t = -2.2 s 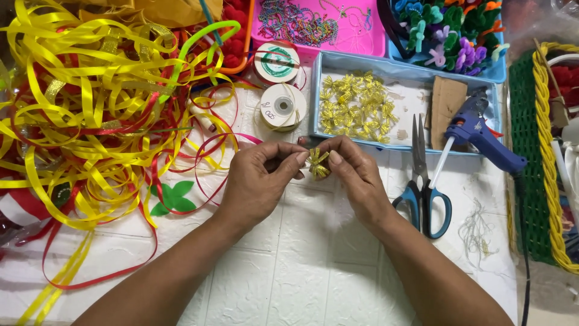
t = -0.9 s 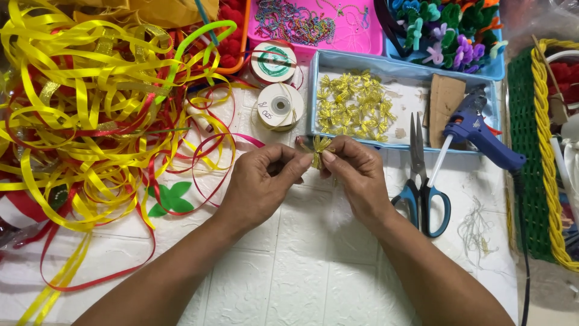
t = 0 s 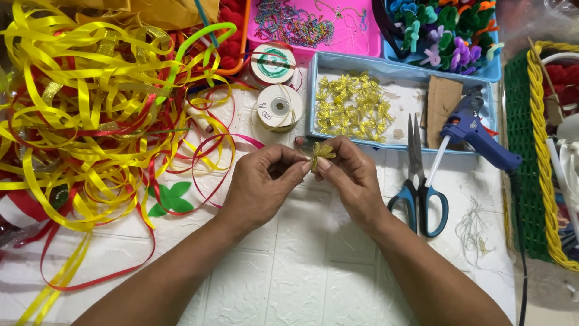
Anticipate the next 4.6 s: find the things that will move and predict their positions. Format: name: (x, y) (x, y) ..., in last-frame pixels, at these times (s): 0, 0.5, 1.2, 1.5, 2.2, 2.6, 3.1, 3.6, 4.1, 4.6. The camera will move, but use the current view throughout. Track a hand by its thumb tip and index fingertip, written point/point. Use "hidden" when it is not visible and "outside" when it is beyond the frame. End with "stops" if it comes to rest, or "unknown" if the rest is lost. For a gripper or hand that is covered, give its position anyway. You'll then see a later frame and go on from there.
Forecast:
small gold ribbon bow: (320, 155) (339, 113) (378, 91) (375, 78) (380, 78) (384, 74) (396, 60) (389, 59) (384, 60) (378, 71)
left hand: (307, 166)/(305, 163) (329, 80)/(339, 83) (355, 92)/(364, 99) (357, 89)/(360, 95) (365, 84)/(364, 91) (372, 83)/(373, 82) (380, 67)/(378, 76) (385, 69)/(378, 64) (379, 67)/(375, 67) (374, 75)/(368, 81)
right hand: (320, 159)/(315, 157) (340, 125)/(345, 127) (370, 105)/(390, 112) (378, 89)/(403, 100) (377, 90)/(399, 105) (382, 88)/(399, 100) (397, 68)/(395, 79) (387, 72)/(390, 85) (381, 78)/(396, 96) (381, 84)/(400, 99)

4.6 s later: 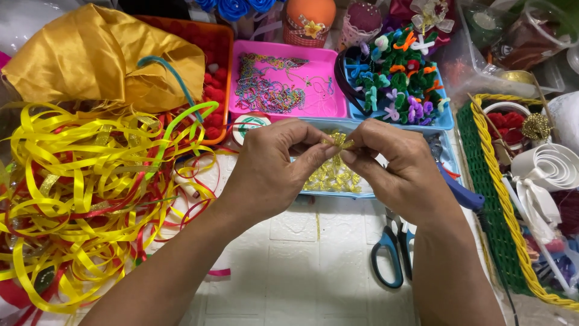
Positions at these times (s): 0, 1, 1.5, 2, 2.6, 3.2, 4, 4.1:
small gold ribbon bow: (338, 143) (337, 146) (334, 143) (341, 144) (344, 139) (343, 133) (337, 125) (338, 123)
left hand: (334, 147)/(331, 150) (334, 150)/(325, 154) (330, 148)/(320, 153) (333, 146)/(336, 138) (328, 138)/(333, 149) (331, 142)/(334, 136) (326, 144)/(332, 140) (324, 140)/(330, 138)
right hand: (342, 152)/(360, 164) (338, 160)/(366, 170) (355, 143)/(347, 142) (351, 148)/(356, 159) (343, 149)/(343, 154) (341, 141)/(338, 147) (338, 131)/(338, 141) (338, 130)/(338, 139)

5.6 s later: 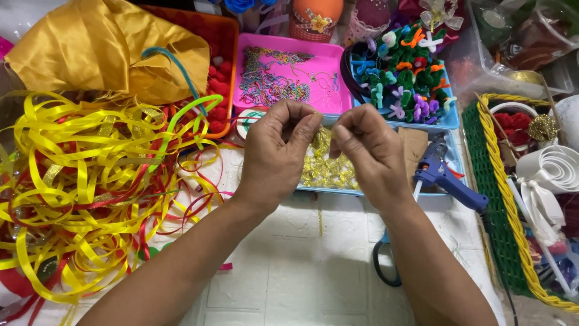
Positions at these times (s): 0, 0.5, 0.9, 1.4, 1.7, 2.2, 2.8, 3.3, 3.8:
small gold ribbon bow: (326, 132) (336, 120) (331, 138) (339, 136) (346, 152) (322, 177) (356, 161) (314, 193) (350, 165)
left hand: (317, 118)/(316, 120) (330, 129)/(321, 105) (326, 147)/(329, 127) (334, 152)/(336, 122) (333, 144)/(337, 136) (310, 173)/(313, 173) (297, 180)/(304, 175) (308, 200)/(311, 188) (295, 193)/(304, 181)
right hand: (338, 129)/(337, 134) (336, 130)/(337, 139) (339, 145)/(345, 148) (339, 146)/(339, 141) (350, 159)/(351, 162) (325, 183)/(319, 183) (357, 168)/(353, 170) (316, 195)/(315, 198) (348, 171)/(349, 172)

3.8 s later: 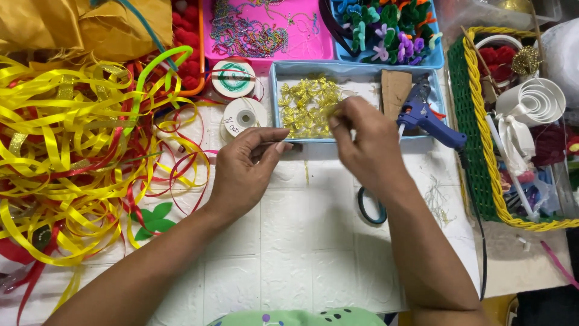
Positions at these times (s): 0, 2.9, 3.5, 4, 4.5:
thin gold ribbon strand: hidden hidden (229, 59) (291, 163) (271, 152)
white spool of gold ribbon: (245, 118) (246, 119) (239, 134) stops
left hand: (279, 146)/(287, 133) (241, 140)/(238, 135) (244, 97)/(235, 93) (293, 163)/(286, 154) (266, 153)/(270, 148)
right hand: (331, 119)/(332, 120) (532, 206)/(512, 163) (343, 171)/(341, 160) (322, 177)/(330, 172) (312, 178)/(315, 175)

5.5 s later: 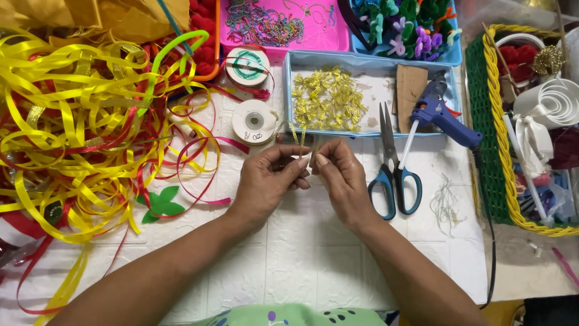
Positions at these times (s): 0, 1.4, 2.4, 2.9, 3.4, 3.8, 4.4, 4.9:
thin gold ribbon strand: (304, 152) (313, 161) (312, 161) (313, 159) (306, 150) (307, 155) (309, 157) (311, 159)
left hand: (307, 158)/(309, 150) (304, 161)/(305, 168) (306, 164)/(307, 168) (306, 163)/(306, 169) (303, 158)/(305, 163) (305, 157)/(305, 165) (308, 160)/(307, 165) (311, 163)/(307, 160)
right hand: (320, 157)/(315, 159) (357, 102)/(354, 94) (361, 77)/(342, 60) (349, 70)/(337, 56) (314, 144)/(305, 138) (317, 145)/(307, 149) (311, 152)/(311, 160) (312, 151)/(313, 157)

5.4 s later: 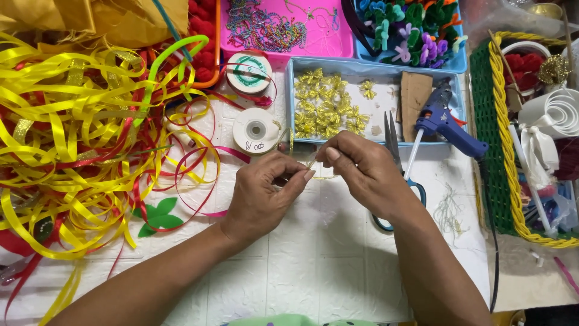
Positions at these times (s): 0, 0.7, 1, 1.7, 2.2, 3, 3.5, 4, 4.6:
left hand: (306, 172)/(306, 172) (307, 174)/(308, 174) (302, 170)/(305, 169) (307, 172)/(309, 170) (298, 160)/(308, 165) (301, 161)/(301, 158) (306, 167)/(305, 162) (305, 163)/(310, 183) (309, 176)/(311, 174)
right hand: (328, 148)/(319, 161) (317, 162)/(314, 168) (319, 154)/(314, 161) (309, 164)/(310, 166) (317, 155)/(317, 161) (316, 154)/(306, 158) (311, 160)/(305, 158) (323, 147)/(323, 154) (319, 145)/(319, 153)

